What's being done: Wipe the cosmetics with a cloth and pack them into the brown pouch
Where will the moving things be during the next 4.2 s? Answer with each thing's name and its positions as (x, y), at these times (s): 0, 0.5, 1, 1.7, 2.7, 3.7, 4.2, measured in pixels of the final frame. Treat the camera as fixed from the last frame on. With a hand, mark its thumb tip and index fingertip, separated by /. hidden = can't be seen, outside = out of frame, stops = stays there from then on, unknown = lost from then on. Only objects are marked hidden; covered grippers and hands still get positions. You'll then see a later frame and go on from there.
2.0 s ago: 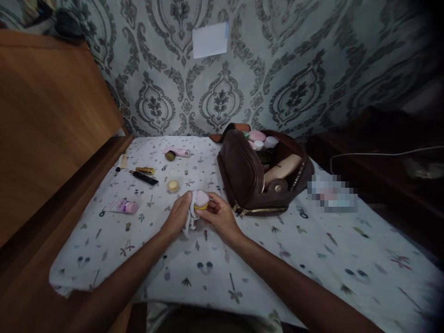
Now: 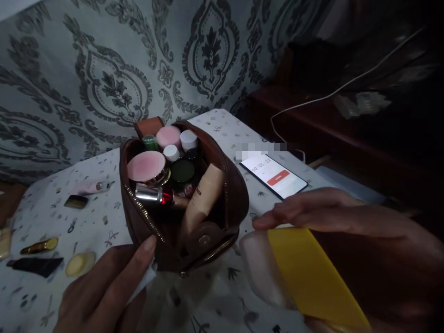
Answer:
white cloth: hidden hidden (140, 289) (137, 295) (139, 293) (79, 284) (89, 325)
jar with bright yellow lid: (298, 277) (170, 234) (166, 225) hidden hidden hidden hidden
left hand: (130, 276)/(144, 245) (131, 284)/(138, 260) (132, 289)/(142, 257) (133, 292)/(141, 260) (137, 284)/(139, 256) (77, 295)/(92, 263) (82, 324)/(107, 290)
right hand: (305, 311)/(303, 226) (167, 252)/(155, 227) (170, 237)/(152, 221) (171, 229)/(165, 237) (179, 248)/(188, 250) (175, 232)/(185, 233) (169, 234)/(185, 223)

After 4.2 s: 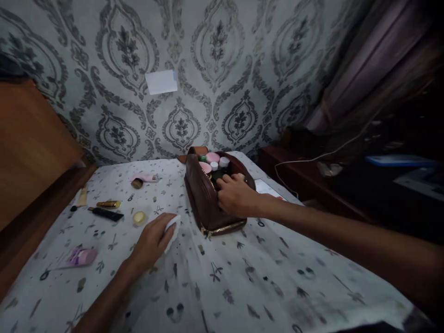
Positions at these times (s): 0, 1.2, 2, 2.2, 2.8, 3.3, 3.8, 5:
red bottle with silver cap: hidden (210, 178) (217, 172) stops
left hand: (174, 224)/(180, 219) (197, 178)/(203, 182) (202, 182)/(208, 194) (204, 185)/(202, 193) (207, 194)/(200, 198) (210, 192)/(205, 197) (208, 192)/(205, 196) (209, 192)/(209, 195)
right hand: (217, 200)/(223, 200) (216, 194)/(209, 186) (231, 192)/(216, 183) (233, 193)/(217, 183) (231, 192)/(216, 180) (234, 191)/(216, 179) (232, 191)/(217, 179) (229, 188)/(217, 179)

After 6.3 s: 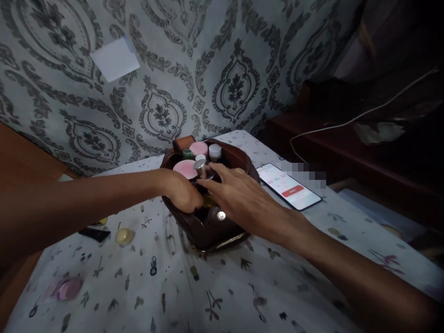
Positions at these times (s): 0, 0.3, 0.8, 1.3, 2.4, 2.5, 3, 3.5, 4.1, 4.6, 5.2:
white cloth: hidden (188, 196) (143, 170) (128, 227) hidden hidden (128, 260) (134, 262) (128, 274) (124, 273) (122, 273)
small pale yellow jar: (125, 236) (125, 236) (125, 236) hidden (118, 243) (121, 246) (135, 258) (149, 250) (152, 252) (149, 248) (148, 258)
right hand: (217, 191)/(197, 181) (216, 190)/(199, 185) (216, 195)/(196, 182) (218, 197)/(195, 182) (124, 283)/(133, 272) (123, 283)/(133, 272) (126, 285)/(131, 267) (133, 281)/(143, 249) (136, 274)/(145, 251) (135, 264)/(143, 256) (140, 263)/(140, 265)

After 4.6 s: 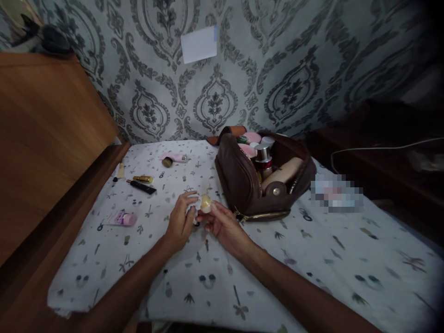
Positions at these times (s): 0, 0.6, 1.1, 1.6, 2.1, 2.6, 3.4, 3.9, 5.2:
white cloth: (195, 211) (188, 213) (189, 214) (197, 196) (268, 168) hidden hidden hidden hidden
small pale yellow jar: (205, 203) (205, 211) (205, 212) (212, 195) (279, 167) (267, 177) (261, 176) (260, 175) (254, 174)
left hand: (192, 208)/(199, 201) (199, 212)/(196, 202) (199, 216)/(196, 205) (206, 195)/(203, 182) (282, 170)/(270, 164) (265, 177)/(256, 175) (263, 177)/(250, 172) (256, 176)/(249, 178) (159, 152)/(157, 154)
right hand: (210, 204)/(204, 206) (215, 205)/(203, 211) (221, 203)/(202, 214) (239, 221)/(212, 225) (227, 234)/(213, 236) (237, 238)/(219, 242) (240, 242)/(219, 247) (230, 244)/(219, 248) (231, 220)/(219, 227)

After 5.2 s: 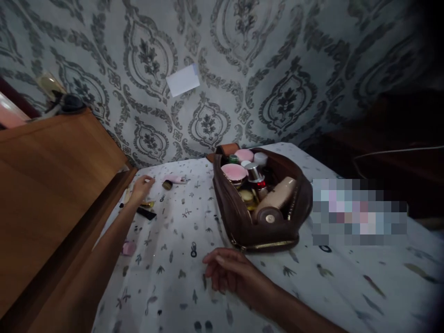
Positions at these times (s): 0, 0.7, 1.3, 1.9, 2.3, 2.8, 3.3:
white cloth: hidden hidden (174, 254) (181, 267) (180, 263) (175, 260) (185, 261)
small jar with black lid: (167, 185) (188, 216) (193, 240) (191, 261) (188, 249) (187, 255) (198, 252)
left hand: (155, 179)/(155, 180) (189, 221)/(185, 210) (169, 228)/(178, 230) (188, 238)/(193, 238) (172, 228)/(189, 232) (166, 231)/(184, 234) (200, 258)/(197, 239)
right hand: (215, 256)/(205, 263) (198, 242)/(194, 237) (189, 253)/(194, 233) (183, 277)/(187, 253) (189, 249)/(187, 240) (178, 271)/(183, 244) (197, 264)/(196, 244)

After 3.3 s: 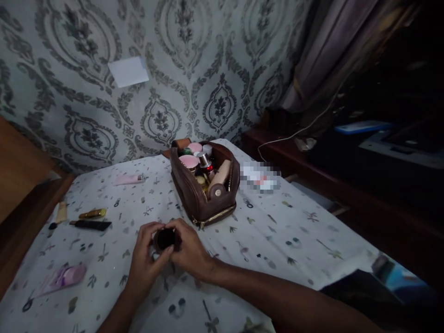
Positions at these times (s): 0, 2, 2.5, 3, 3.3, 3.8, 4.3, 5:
small jar with black lid: (165, 240) (206, 174) (200, 177) (207, 156) (216, 146) (213, 150) (211, 156) (211, 156)
left hand: (168, 242)/(163, 228) (212, 176)/(207, 170) (204, 176)/(202, 173) (216, 150)/(213, 150) (225, 141)/(219, 141) (219, 154)/(213, 153) (213, 148)/(206, 151) (210, 141)/(203, 143)
right hand: (166, 250)/(163, 232) (216, 235)/(211, 234) (233, 206)/(227, 204) (239, 136)/(229, 133) (258, 152)/(250, 149) (264, 161)/(256, 159) (257, 164)/(250, 163) (254, 168)/(246, 166)

